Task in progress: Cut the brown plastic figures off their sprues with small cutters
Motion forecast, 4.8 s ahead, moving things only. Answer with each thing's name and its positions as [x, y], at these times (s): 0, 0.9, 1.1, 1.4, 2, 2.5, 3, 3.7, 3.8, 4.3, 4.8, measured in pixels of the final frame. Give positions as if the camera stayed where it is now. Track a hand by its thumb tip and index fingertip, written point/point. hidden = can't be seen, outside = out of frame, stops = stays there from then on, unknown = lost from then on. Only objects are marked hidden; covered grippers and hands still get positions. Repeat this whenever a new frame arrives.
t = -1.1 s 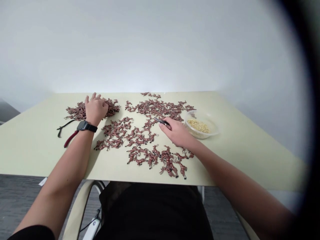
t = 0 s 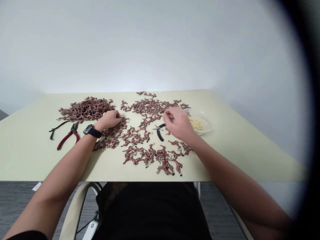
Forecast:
brown plastic deer figure: [122, 119] [119, 113] [120, 113] [120, 112] [145, 124] [144, 125] [146, 125] stops
left hand: [122, 120]/[120, 119] [121, 116]/[122, 115] [120, 117]/[122, 116] [123, 116]/[124, 116] [153, 128]/[150, 128] [151, 127]/[151, 127] [154, 127]/[149, 124] [153, 127]/[153, 128] [153, 126]/[154, 126] [153, 125]/[151, 128] [153, 126]/[155, 124]
right hand: [165, 117]/[164, 118] [181, 107]/[179, 112] [180, 107]/[179, 112] [176, 107]/[174, 113] [150, 129]/[150, 129] [151, 128]/[152, 127] [154, 123]/[156, 127] stops

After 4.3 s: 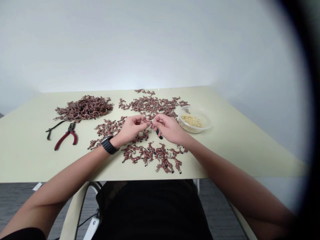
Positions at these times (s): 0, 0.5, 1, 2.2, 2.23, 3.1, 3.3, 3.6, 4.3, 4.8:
left hand: [152, 124]/[150, 126] [152, 124]/[153, 122] [152, 126]/[151, 129] [154, 130]/[152, 134] [154, 130]/[152, 134] [151, 127]/[149, 127] [152, 127]/[151, 130] [151, 128]/[150, 129] [155, 129]/[154, 134] [154, 127]/[153, 130]

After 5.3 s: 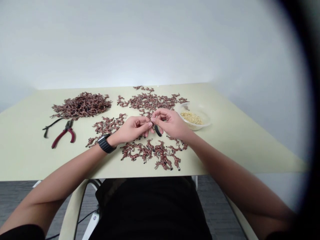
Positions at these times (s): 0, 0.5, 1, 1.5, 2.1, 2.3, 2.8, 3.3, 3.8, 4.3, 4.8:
brown plastic deer figure: [147, 123] [145, 124] [148, 122] [144, 123] [147, 122] [147, 123] [145, 124] [145, 124] [144, 122] [145, 124] [139, 121]
left hand: [153, 125]/[153, 132] [154, 126]/[152, 129] [154, 126]/[153, 134] [153, 126]/[151, 128] [155, 126]/[153, 130] [155, 127]/[154, 131] [151, 126]/[149, 127] [153, 127]/[152, 128] [150, 125]/[148, 126] [151, 126]/[149, 125] [146, 120]/[144, 121]
right hand: [153, 119]/[153, 121] [151, 118]/[153, 123] [153, 121]/[153, 123] [152, 119]/[153, 123] [156, 120]/[154, 121] [156, 123]/[153, 124] [153, 120]/[154, 122] [152, 120]/[154, 123] [154, 119]/[153, 119] [154, 122]/[155, 126] [161, 140]/[160, 141]

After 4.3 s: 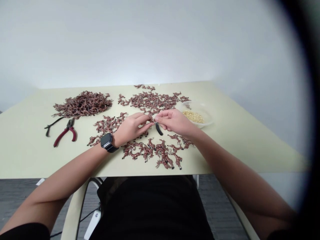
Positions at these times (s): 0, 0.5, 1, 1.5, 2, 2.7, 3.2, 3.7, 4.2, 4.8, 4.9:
left hand: [152, 125]/[150, 123] [147, 119]/[145, 119] [148, 120]/[144, 120] [152, 121]/[152, 126] [153, 121]/[154, 126] [153, 120]/[152, 125] [155, 122]/[155, 127] [155, 123]/[155, 127] [155, 126]/[153, 129] stops
right hand: [155, 120]/[156, 125] [162, 139]/[161, 140] [159, 141]/[160, 144] [157, 120]/[158, 123] [155, 119]/[155, 122] [156, 117]/[156, 120] [156, 120]/[155, 123] stops

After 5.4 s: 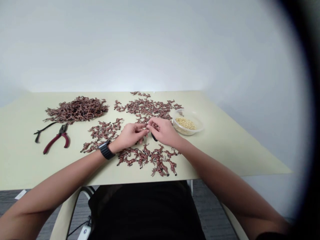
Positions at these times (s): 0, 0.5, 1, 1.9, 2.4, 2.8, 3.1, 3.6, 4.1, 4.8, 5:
small black-handled cutters: [154, 137] [154, 137] [154, 137] [154, 137] [151, 128] [150, 122] [150, 122] [149, 122] [150, 121] [149, 126] [149, 126]
brown plastic deer figure: [145, 129] [145, 128] [146, 129] [143, 127] [139, 121] [142, 124] [142, 124] [142, 125] [143, 123] [139, 125] [139, 125]
left hand: [150, 131]/[148, 136] [151, 131]/[149, 134] [151, 133]/[148, 138] [148, 130]/[147, 129] [144, 122]/[140, 127] [147, 126]/[140, 136] [148, 127]/[137, 138] [149, 126]/[139, 138] [148, 125]/[142, 133] [141, 126]/[132, 129] [141, 126]/[132, 129]
right hand: [150, 126]/[150, 129] [150, 126]/[152, 131] [150, 127]/[153, 132] [150, 124]/[150, 130] [153, 134]/[159, 136] [161, 111]/[163, 122] [160, 112]/[161, 122] [148, 132]/[151, 114] [150, 124]/[153, 125] [149, 129]/[152, 127] [149, 129]/[152, 127]

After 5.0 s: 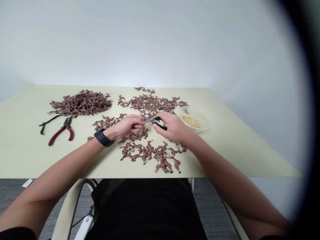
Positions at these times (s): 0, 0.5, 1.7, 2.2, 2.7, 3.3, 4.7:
brown plastic deer figure: [143, 121] [143, 121] [146, 117] stops
left hand: [145, 122]/[136, 124] [145, 120]/[142, 125] [145, 115]/[145, 122] [146, 119]/[150, 113] [147, 114]/[147, 122] [146, 114]/[145, 121] [148, 116]/[152, 117]
right hand: [154, 125]/[157, 124] [155, 125]/[160, 124] [157, 121]/[160, 120] [155, 119]/[161, 126] [157, 119]/[160, 119] [157, 121]/[160, 120] [154, 120]/[159, 125]

